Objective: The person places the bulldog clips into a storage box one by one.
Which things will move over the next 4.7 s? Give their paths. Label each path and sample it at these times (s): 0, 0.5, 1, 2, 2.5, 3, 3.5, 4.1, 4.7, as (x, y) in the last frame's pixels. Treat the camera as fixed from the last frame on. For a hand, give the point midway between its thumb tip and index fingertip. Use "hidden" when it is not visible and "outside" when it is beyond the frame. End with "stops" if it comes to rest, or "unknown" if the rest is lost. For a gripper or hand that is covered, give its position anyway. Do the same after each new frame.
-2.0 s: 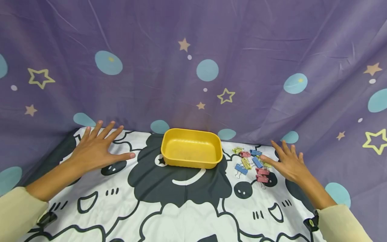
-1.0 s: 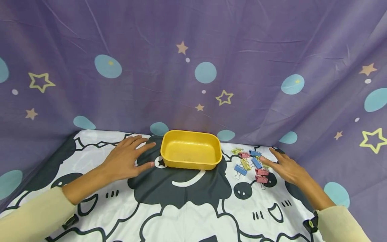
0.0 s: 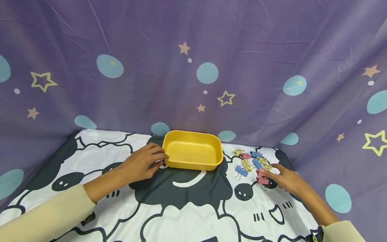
pink bulldog clip: (263, 181) (262, 181) (264, 180) (265, 182) (263, 182) (259, 177) (253, 170) (245, 161) (237, 154)
right hand: (263, 167) (264, 175) (264, 181) (266, 180) (265, 181) (260, 176) (256, 168) (247, 159) (238, 151)

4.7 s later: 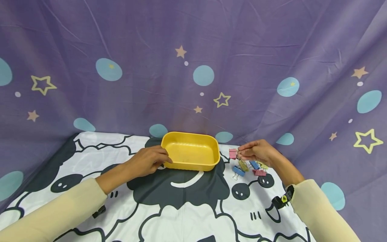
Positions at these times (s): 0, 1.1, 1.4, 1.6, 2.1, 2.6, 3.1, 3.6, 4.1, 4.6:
pink bulldog clip: (233, 154) (215, 146) (210, 147) (208, 147) (203, 148) (199, 147) (189, 151) (182, 154) (176, 156) (172, 158)
right hand: (235, 151) (217, 142) (213, 143) (211, 143) (206, 144) (201, 144) (191, 147) (183, 151) (176, 153) (175, 152)

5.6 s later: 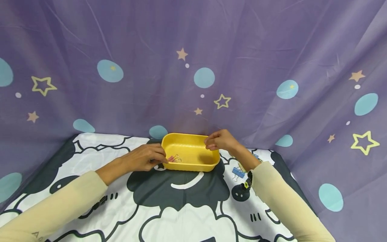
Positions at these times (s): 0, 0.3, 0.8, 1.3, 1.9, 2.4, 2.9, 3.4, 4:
right hand: (201, 142) (213, 141) (228, 145) (238, 148) (252, 162) (260, 173) (262, 174) (261, 175) (257, 169)

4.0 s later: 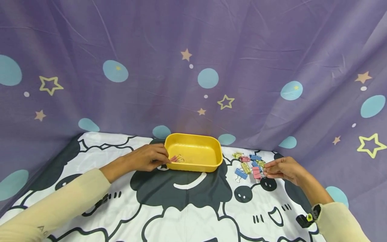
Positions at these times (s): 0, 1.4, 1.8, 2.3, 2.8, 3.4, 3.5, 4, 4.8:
pink bulldog clip: (256, 173) (236, 155) (231, 152) (225, 150) (219, 147) (209, 148) (208, 148) (198, 149) (190, 146)
right hand: (260, 170) (239, 150) (235, 147) (229, 145) (222, 142) (213, 143) (211, 143) (201, 144) (192, 142)

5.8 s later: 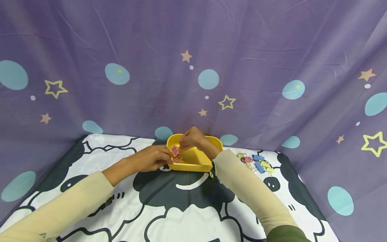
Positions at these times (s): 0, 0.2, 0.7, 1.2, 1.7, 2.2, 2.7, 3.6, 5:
right hand: (175, 144) (174, 144) (178, 143) (188, 140) (199, 139) (208, 141) (219, 141) (233, 156) (238, 172)

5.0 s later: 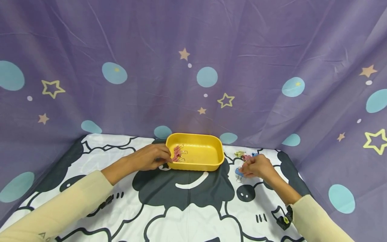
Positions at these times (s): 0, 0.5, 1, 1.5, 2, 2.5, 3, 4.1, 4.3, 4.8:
blue bulldog clip: (239, 172) (235, 170) (236, 170) (235, 169) (232, 162) (233, 154) (232, 148) (214, 144) (209, 145) (203, 148)
right hand: (238, 171) (238, 167) (238, 168) (237, 167) (236, 161) (236, 150) (235, 144) (217, 139) (213, 140) (206, 143)

